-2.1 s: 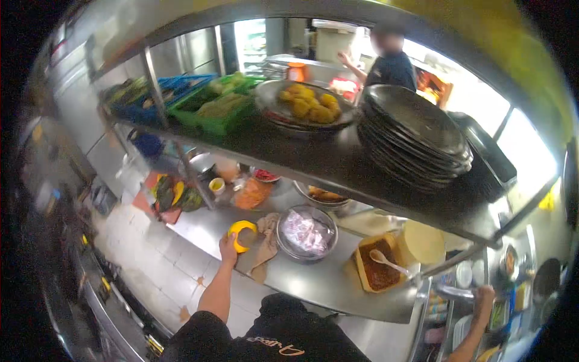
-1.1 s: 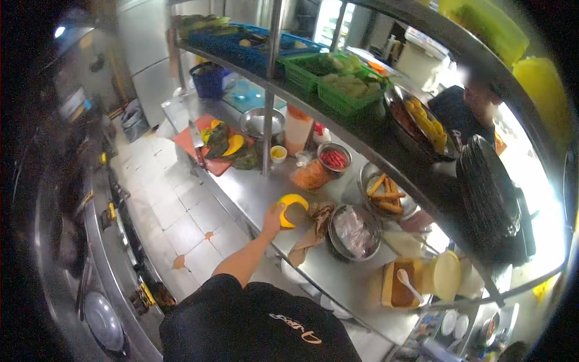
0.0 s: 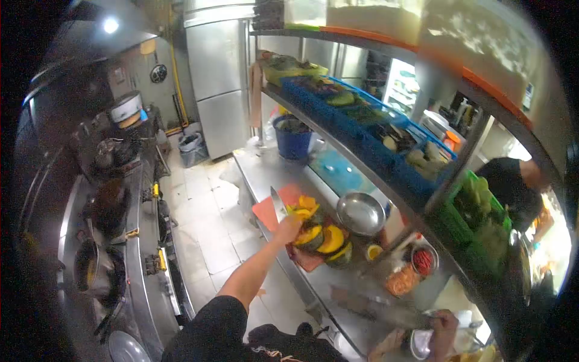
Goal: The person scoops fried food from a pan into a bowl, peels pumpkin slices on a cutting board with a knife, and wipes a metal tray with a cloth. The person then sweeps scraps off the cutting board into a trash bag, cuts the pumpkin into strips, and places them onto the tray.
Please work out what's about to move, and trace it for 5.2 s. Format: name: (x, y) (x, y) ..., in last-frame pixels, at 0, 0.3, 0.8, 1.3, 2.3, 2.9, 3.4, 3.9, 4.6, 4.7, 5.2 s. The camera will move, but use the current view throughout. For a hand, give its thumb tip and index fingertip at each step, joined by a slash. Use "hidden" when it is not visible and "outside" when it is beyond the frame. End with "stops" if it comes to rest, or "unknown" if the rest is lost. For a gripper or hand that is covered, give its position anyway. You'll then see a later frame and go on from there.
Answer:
rectangular metal tray: (380, 310) (303, 196) (247, 135) (236, 132) (235, 122) (241, 96) (242, 76) (250, 76) (243, 79) stops
beige towel: (256, 95) (256, 95) (256, 95) (256, 95) (262, 91) (276, 83) (270, 69) (268, 80) (262, 80) (263, 81) (271, 85)
peeled crescent pumpkin slice: (306, 231) (304, 219) stops
left hand: (298, 220)/(299, 217) (268, 226)/(267, 217) (191, 223)/(191, 218) (219, 170)/(216, 157) (225, 122)/(231, 120) (236, 98)/(246, 93) (237, 83)/(246, 73) (237, 85)/(247, 76) (235, 88)/(244, 79) stops
right hand: (431, 321)/(432, 321) (351, 222)/(350, 222) (266, 151)/(264, 152) (243, 139)/(246, 141) (246, 101)/(252, 101) (248, 105)/(257, 102) (250, 89)/(255, 85) (248, 93)/(254, 84) (234, 101)/(239, 96) (239, 99)/(243, 94) (248, 100)/(255, 95)

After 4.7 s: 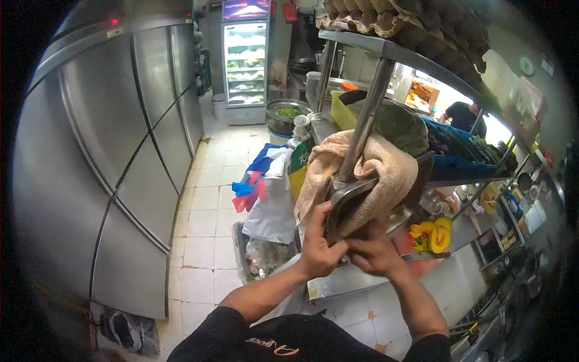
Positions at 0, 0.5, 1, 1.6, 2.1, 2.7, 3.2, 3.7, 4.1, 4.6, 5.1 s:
rectangular metal tray: (371, 204) (352, 215) (370, 214) (356, 210) (352, 226) (314, 234) (277, 276) (327, 307) (371, 270) (386, 243) (386, 243)
beige towel: (380, 176) (389, 174) (373, 187) (367, 191) (355, 195) (359, 199) (354, 209) (346, 220) stops
left hand: (343, 238)/(336, 203) (332, 244)/(326, 205) (339, 247)/(337, 210) (327, 239)/(319, 203) (326, 249)/(318, 223) (287, 268)/(272, 228) (250, 280)/(247, 253) (296, 296)/(303, 283) (346, 272)/(342, 266) (377, 250)/(372, 234) (437, 239)/(429, 226)
right hand: (356, 247)/(350, 232) (375, 230)/(375, 211) (353, 236)/(352, 217) (338, 264)/(336, 247) (326, 257)/(321, 237) (335, 266)/(337, 251) (338, 285)/(337, 266) (376, 319)/(382, 305) (424, 348)/(429, 341) (437, 320)/(439, 313) (454, 276)/(457, 267)

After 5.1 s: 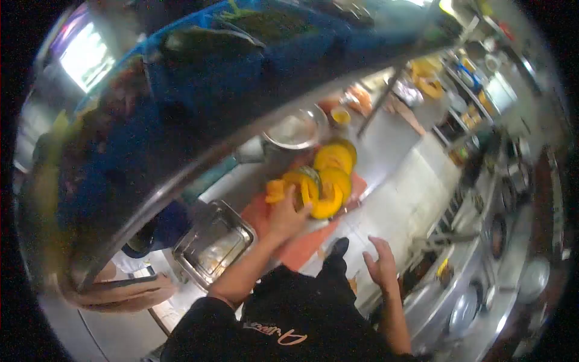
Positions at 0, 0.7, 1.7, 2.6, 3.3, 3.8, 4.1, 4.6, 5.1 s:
large kitchen knife: (321, 222) (307, 229) (309, 219) (303, 203) (291, 223) (293, 219) (291, 215) (293, 229) (314, 207)
peeled crescent pumpkin slice: (318, 201) (319, 202) (282, 242) (285, 237) (276, 236) (281, 233) (279, 234) (278, 236) (281, 231)
left hand: (309, 206)/(292, 184) (302, 202)/(289, 201) (290, 259)/(279, 255) (285, 246)/(271, 243) (280, 244)/(267, 241) (281, 242)/(268, 236) (282, 244)/(264, 238) (281, 243)/(267, 239) (286, 226)/(284, 212)
right hand: (365, 254)/(371, 238) (352, 219)/(341, 210) (356, 232)/(345, 222) (351, 242)/(345, 231) (327, 239)/(326, 231) (320, 229)/(315, 221) (332, 232)/(332, 225) (328, 241)/(327, 232) (343, 233)/(343, 226)

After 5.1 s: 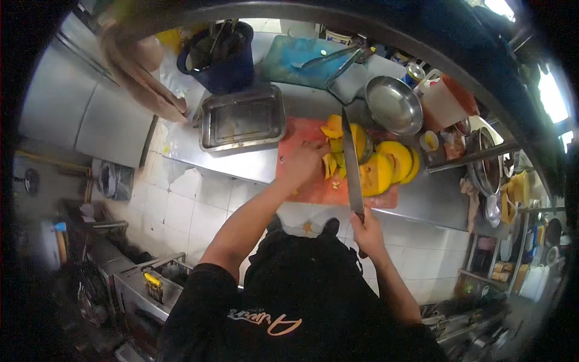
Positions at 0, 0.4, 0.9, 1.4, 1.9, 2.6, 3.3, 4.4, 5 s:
large kitchen knife: (353, 172) (337, 176) (333, 176) (326, 170) (367, 167) (338, 167) (348, 182) (340, 182) (333, 193)
peeled crescent pumpkin slice: (311, 159) (317, 159) hidden hidden hidden (287, 182) (318, 164) (314, 161) (313, 167)
bunch of pumpkin strips: (329, 166) (324, 165) (326, 162) (325, 160) (328, 163) (304, 142) (219, 111) stops
left hand: (318, 162)/(327, 150) (311, 163)/(310, 153) (316, 159)/(312, 154) (315, 156)/(312, 152) (318, 155)/(330, 145) (298, 131)/(307, 124) (309, 169)/(315, 157) (308, 168)/(314, 160) (310, 168)/(312, 161)
right hand: (351, 216)/(356, 212) (348, 220)/(353, 214) (347, 220)/(354, 211) (337, 209)/(341, 203) (364, 214)/(367, 210) (347, 209)/(345, 213) (355, 220)/(359, 217) (353, 227)/(360, 227) (346, 236)/(354, 231)

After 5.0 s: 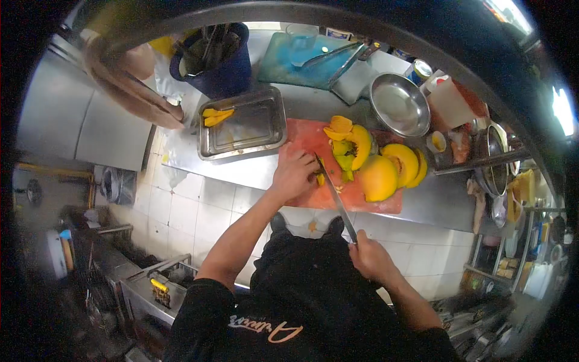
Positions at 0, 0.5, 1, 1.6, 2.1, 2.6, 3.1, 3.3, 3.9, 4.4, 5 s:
large kitchen knife: (338, 203) (337, 203) (328, 193) (340, 202) (335, 204) (335, 209) (324, 174) (341, 176) (377, 195) (357, 210) (349, 204)
peeled crescent pumpkin slice: (317, 175) hidden hidden hidden hidden hidden hidden hidden (292, 174) stops
few short pumpkin strips: hidden (322, 175) (322, 175) (322, 175) (322, 175) (322, 175) (322, 175) (322, 175) (310, 148) (321, 143) (233, 116)
left hand: (314, 176)/(316, 169) (314, 175)/(316, 168) (314, 175)/(317, 168) (313, 176)/(316, 166) (314, 176)/(316, 167) (314, 177)/(315, 168) (315, 178)/(316, 166) (315, 177)/(319, 172) (308, 144)/(312, 136) (316, 147)/(322, 137) (287, 122)/(274, 103)
right hand: (351, 247)/(360, 241) (350, 248)/(359, 243) (337, 234)/(343, 228) (353, 245)/(359, 238) (345, 248)/(351, 243) (344, 256)/(354, 250) (334, 222)/(340, 214) (348, 221)/(353, 216) (376, 240)/(381, 239) (367, 250)/(374, 252) (361, 247)/(365, 240)

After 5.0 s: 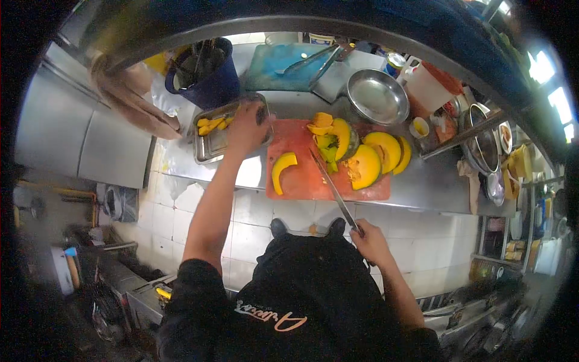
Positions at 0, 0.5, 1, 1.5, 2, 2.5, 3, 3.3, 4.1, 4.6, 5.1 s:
large kitchen knife: (337, 192) (353, 179) (376, 178) (367, 199) (371, 216) (408, 207) (404, 206) (401, 208) (369, 194) (369, 197) (369, 199)
peeled crescent pumpkin slice: (282, 167) (282, 165) (284, 159) (298, 163) (298, 163) hidden hidden hidden (299, 159) (290, 151) (242, 119)
green-skinned hollow pumpkin wedge: (344, 138) (344, 138) (344, 138) (344, 138) (344, 138) (346, 119) (332, 105) stops
thick pumpkin wedge with pulp: (364, 167) (364, 167) (364, 166) (365, 166) (364, 166) (408, 159) (405, 160) stops
stacked green-rimmed pumpkin slices: (388, 151) (388, 151) (388, 151) (388, 151) (388, 152) (402, 137) stops
small orange pumpkin offcuts: (321, 123) (321, 123) (321, 123) (319, 111) (312, 136) stops
left hand: (271, 121)/(259, 106) (284, 185)/(267, 172) (284, 169)/(275, 157) (320, 125)/(312, 102) (329, 139)/(330, 124) (355, 137)/(353, 108) (340, 128)/(321, 106) (339, 128)/(323, 111) (298, 162)/(291, 150) (288, 158)/(281, 141) (245, 129)/(235, 113)
right hand: (353, 232)/(357, 226) (368, 219)/(371, 217) (383, 221)/(384, 220) (376, 242)/(379, 239) (377, 263)/(380, 257) (404, 244)/(406, 245) (400, 245)/(402, 244) (396, 246)/(399, 245) (376, 238)/(379, 234) (375, 239)/(378, 234) (372, 240)/(377, 234)

